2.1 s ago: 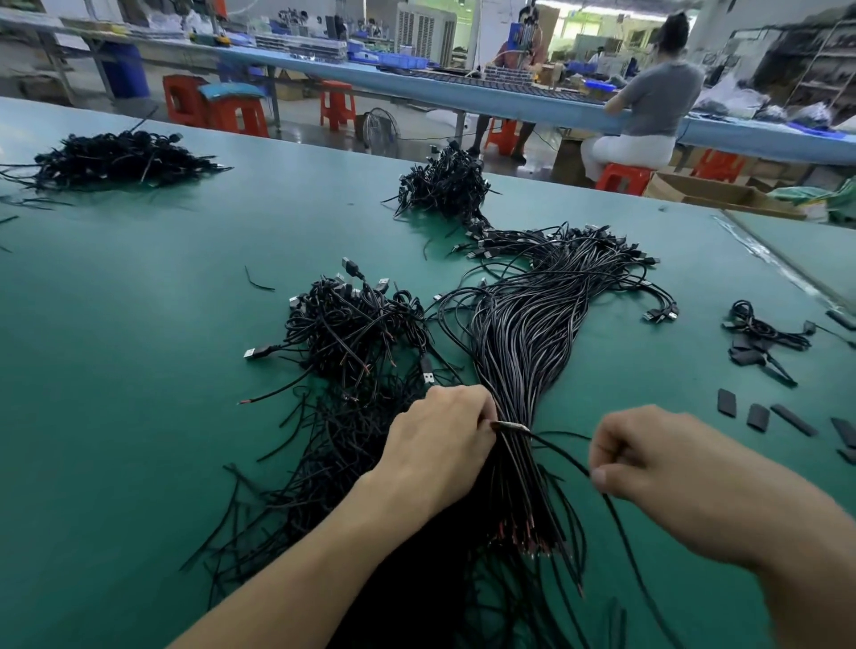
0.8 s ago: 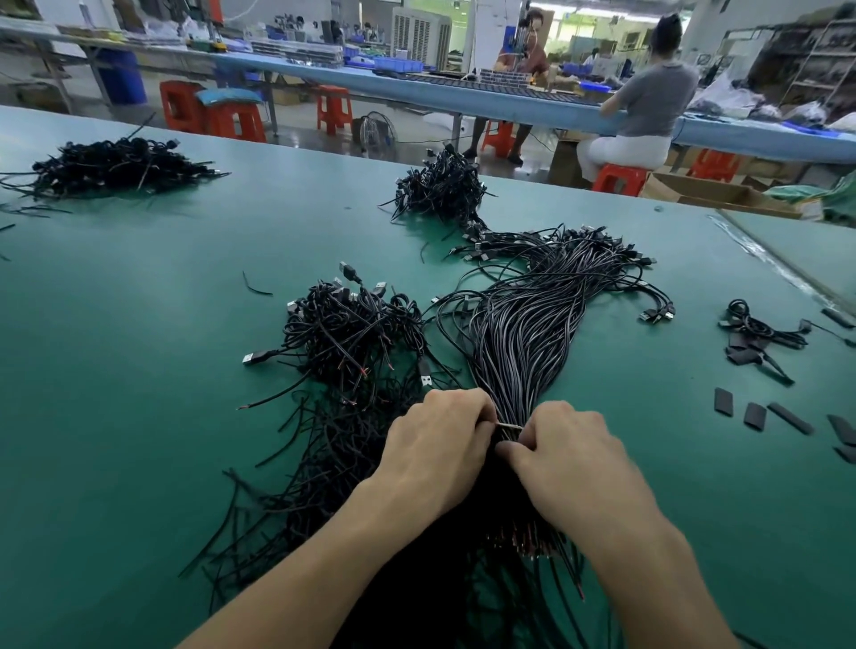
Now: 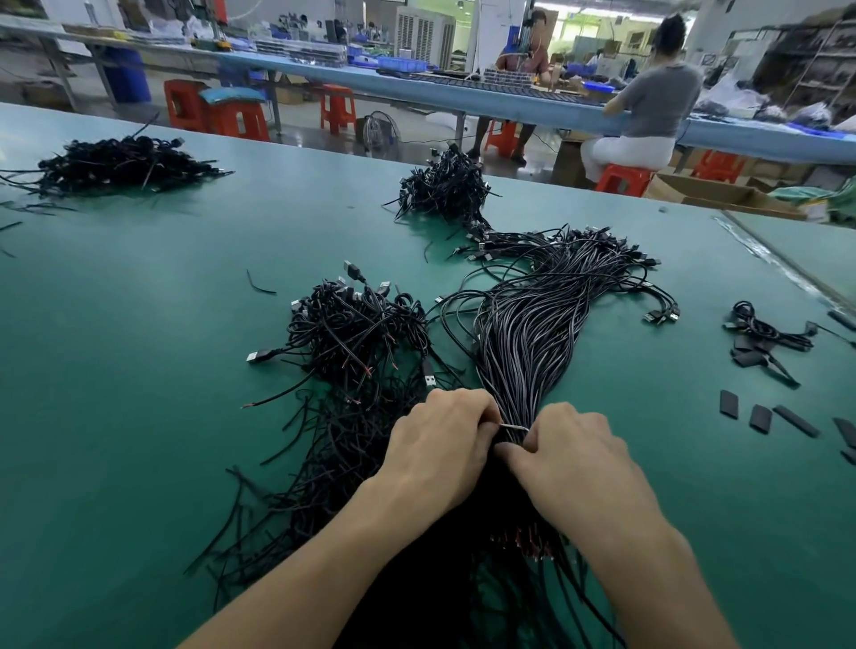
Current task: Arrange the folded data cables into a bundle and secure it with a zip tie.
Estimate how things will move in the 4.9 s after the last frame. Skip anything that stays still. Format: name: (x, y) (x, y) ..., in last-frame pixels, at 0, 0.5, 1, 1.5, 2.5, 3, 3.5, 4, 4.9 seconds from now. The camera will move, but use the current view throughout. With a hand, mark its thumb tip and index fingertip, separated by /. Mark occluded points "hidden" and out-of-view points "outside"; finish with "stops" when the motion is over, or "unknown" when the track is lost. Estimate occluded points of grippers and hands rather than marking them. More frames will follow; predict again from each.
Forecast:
black USB data cable: (524, 462) (525, 467) (534, 469) (528, 469) (529, 472) (561, 494) (596, 433) (582, 391) (472, 404)
left hand: (495, 415)/(497, 420) (496, 417)/(500, 422) (497, 416)/(499, 420) (499, 416)/(503, 424) (497, 411)/(500, 416) (493, 406)/(495, 413) (473, 394)/(489, 393) (584, 359)/(551, 433) (470, 303)/(523, 309)
right hand: (494, 436)/(527, 445) (498, 438)/(530, 444) (524, 447)/(554, 470) (514, 444)/(528, 438) (494, 449)/(537, 457) (540, 494)/(572, 503) (590, 426)/(605, 443) (544, 368)/(543, 371) (483, 441)/(498, 478)

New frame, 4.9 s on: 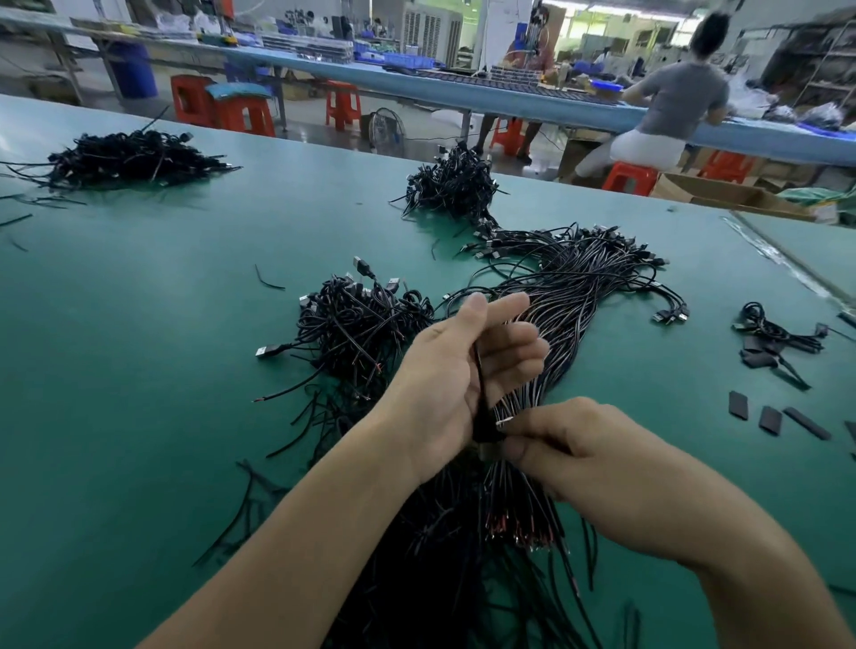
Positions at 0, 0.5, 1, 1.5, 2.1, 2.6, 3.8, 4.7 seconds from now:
black USB data cable: (484, 401) (538, 382) (502, 383) (507, 389) (540, 422) (524, 375) (540, 402) (483, 344)
left hand: (483, 300)/(536, 307) (556, 333)/(586, 420) (517, 319)/(542, 316) (537, 303)/(581, 336) (564, 369)/(586, 441) (528, 304)/(496, 353) (577, 310)/(582, 383) (485, 262)/(460, 359)
right hand: (495, 439)/(511, 476) (584, 339)/(567, 360) (526, 419)/(548, 455) (570, 345)/(547, 375) (584, 383)/(582, 369) (562, 367)/(535, 364) (560, 353)/(530, 378) (433, 474)/(449, 439)

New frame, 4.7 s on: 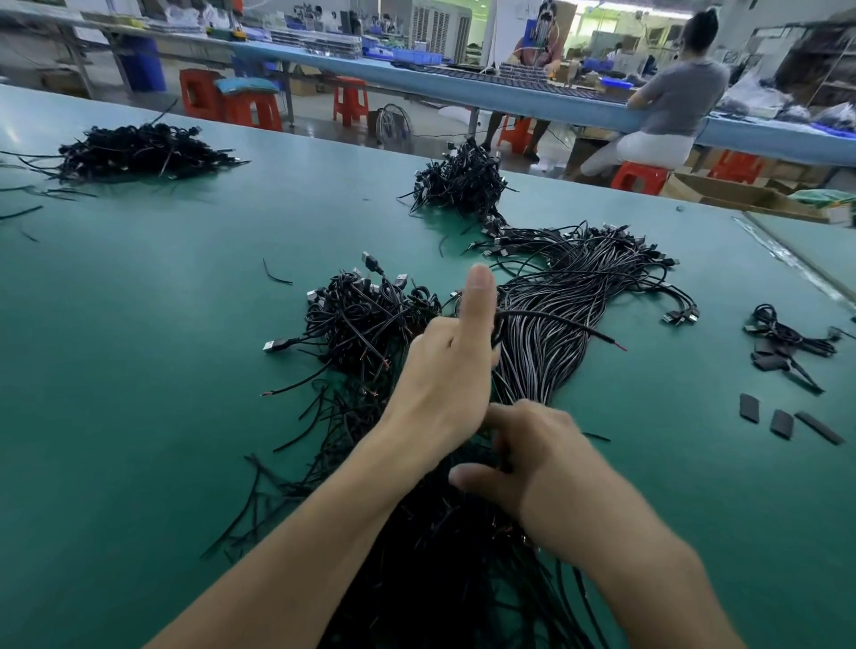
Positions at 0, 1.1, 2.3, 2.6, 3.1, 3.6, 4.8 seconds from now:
black USB data cable: (495, 341) (496, 329) (503, 332) (507, 361) (535, 397) (525, 410) (530, 406)
left hand: (499, 257)/(471, 355) (481, 270)/(477, 374) (484, 275)/(505, 362) (503, 299)/(507, 389) (561, 304)/(581, 451) (554, 467)/(534, 447) (564, 470)/(541, 452)
right hand: (440, 471)/(457, 437) (540, 342)/(527, 342) (505, 358)/(496, 356) (506, 362)/(497, 377) (546, 385)/(548, 391) (514, 383)/(512, 404) (527, 407)/(510, 393)

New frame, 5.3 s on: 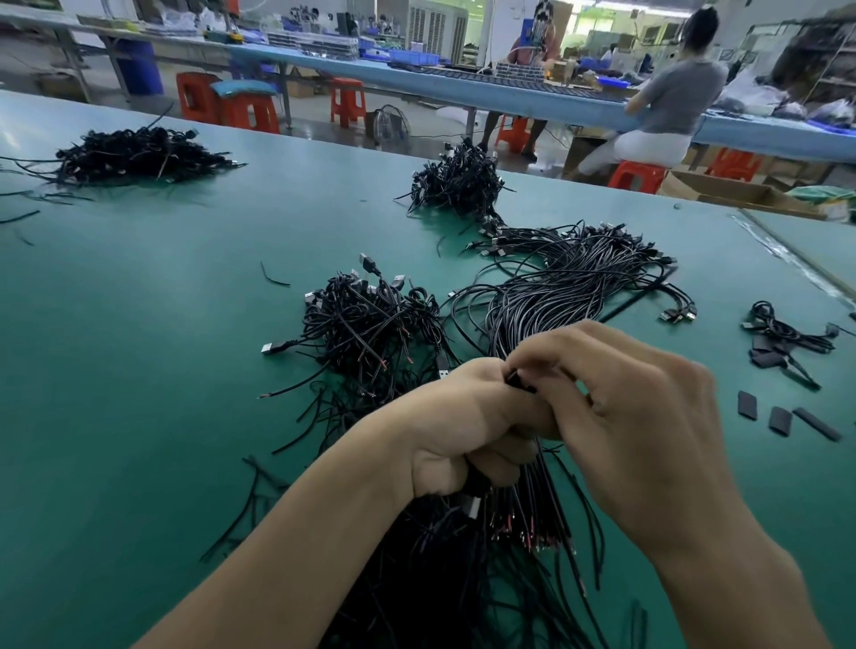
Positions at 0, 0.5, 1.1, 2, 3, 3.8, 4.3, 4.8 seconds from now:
black USB data cable: (519, 388) (555, 337) (560, 368) (532, 348) (540, 353) (528, 372) (543, 351) (393, 276)
left hand: (536, 430)/(516, 405) (548, 321)/(557, 332) (562, 345)/(570, 360) (502, 309)/(528, 307) (533, 287)/(582, 330) (542, 304)/(563, 361) (558, 367)/(541, 370) (398, 267)/(392, 251)
right hand: (533, 367)/(511, 369) (560, 329)/(571, 330) (571, 349)/(598, 343) (544, 347)/(555, 357) (527, 366)/(558, 380) (520, 368)/(569, 384) (542, 367)/(592, 380) (489, 434)/(503, 394)

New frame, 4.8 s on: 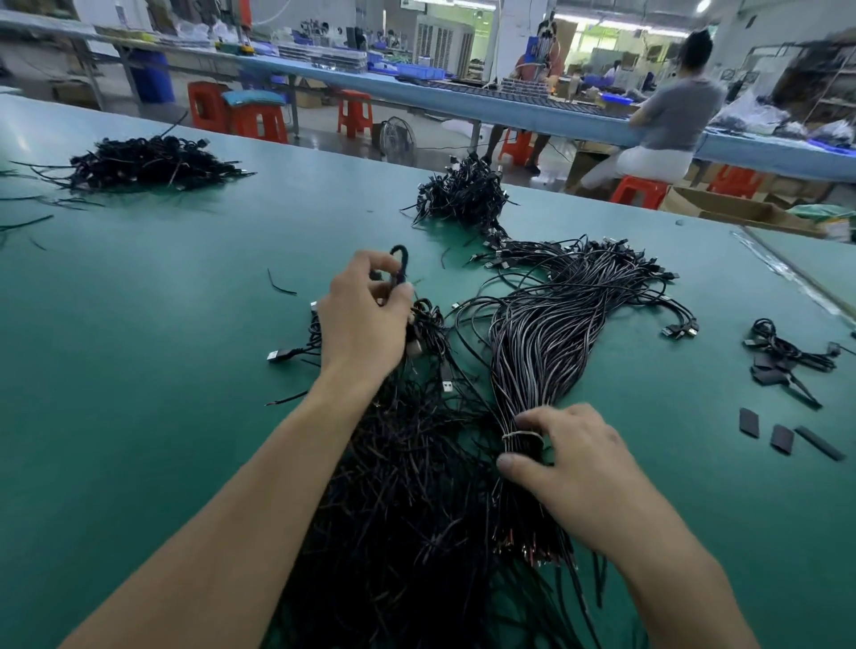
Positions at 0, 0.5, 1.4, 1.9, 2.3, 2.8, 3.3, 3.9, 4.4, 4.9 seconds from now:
black USB data cable: (400, 288) (370, 292) (355, 298) stops
black USB data cable: hidden hidden (552, 462) (565, 504) (540, 464) (552, 455) (546, 496) (544, 454) (539, 466) (562, 502)
left hand: (405, 279)/(400, 263) (418, 305)/(378, 278) (531, 415)/(521, 416) (515, 403)/(515, 418) (517, 407)/(518, 417) (544, 430)/(532, 437) (523, 414)/(524, 422) stops
right hand: (492, 446)/(506, 407) (515, 442)/(533, 429) (520, 424)/(525, 417) (545, 509)/(572, 499) (517, 441)/(555, 474) (530, 416)/(546, 449) (523, 513)/(558, 530) (530, 434)/(574, 471) (510, 464)/(558, 488) (552, 524)/(580, 531)

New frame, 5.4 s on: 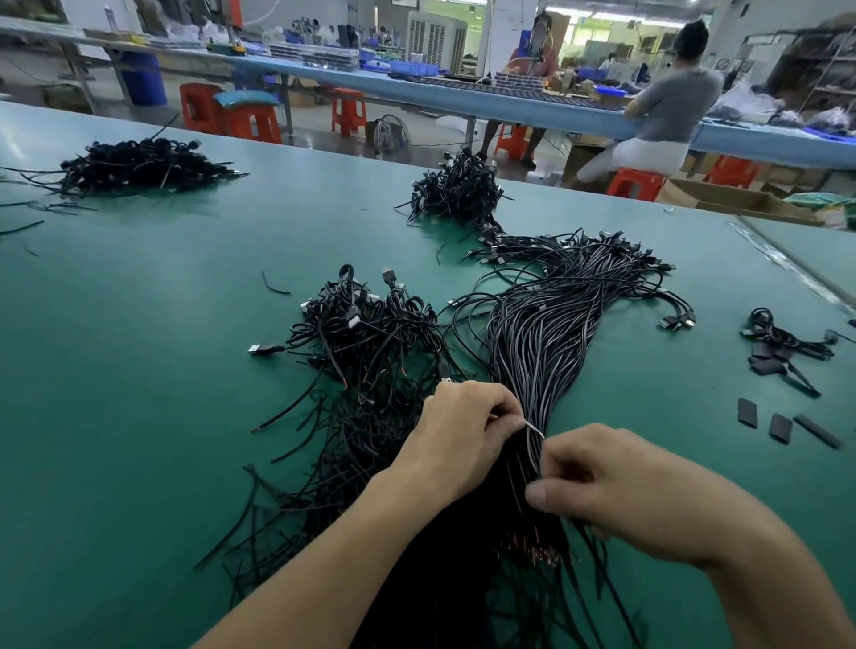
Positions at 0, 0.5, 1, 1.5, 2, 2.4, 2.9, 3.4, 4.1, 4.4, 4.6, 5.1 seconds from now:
black USB data cable: (546, 482) (540, 447) (542, 452) (560, 479) (570, 520) (545, 460) (581, 507) (546, 452) (610, 455) (581, 415) (574, 387) (601, 395)
left hand: (520, 415)/(523, 418) (523, 417)/(524, 422) (523, 417)/(524, 422) (524, 415)/(524, 419) (518, 411)/(522, 418) (523, 418)/(524, 418) (524, 411)/(523, 417) (530, 409)/(529, 417) (526, 422)/(528, 428) (576, 446)/(584, 397) (570, 383)/(548, 403) (598, 366)/(617, 469)
right hand: (516, 487)/(559, 500) (521, 426)/(554, 454) (518, 434)/(548, 450) (542, 471)/(577, 494) (555, 541)/(576, 532) (509, 435)/(547, 457) (563, 510)/(601, 525) (526, 433)/(538, 445) (593, 433)/(604, 457) (558, 409)/(560, 424) (574, 375)/(580, 377) (588, 352)/(577, 377)

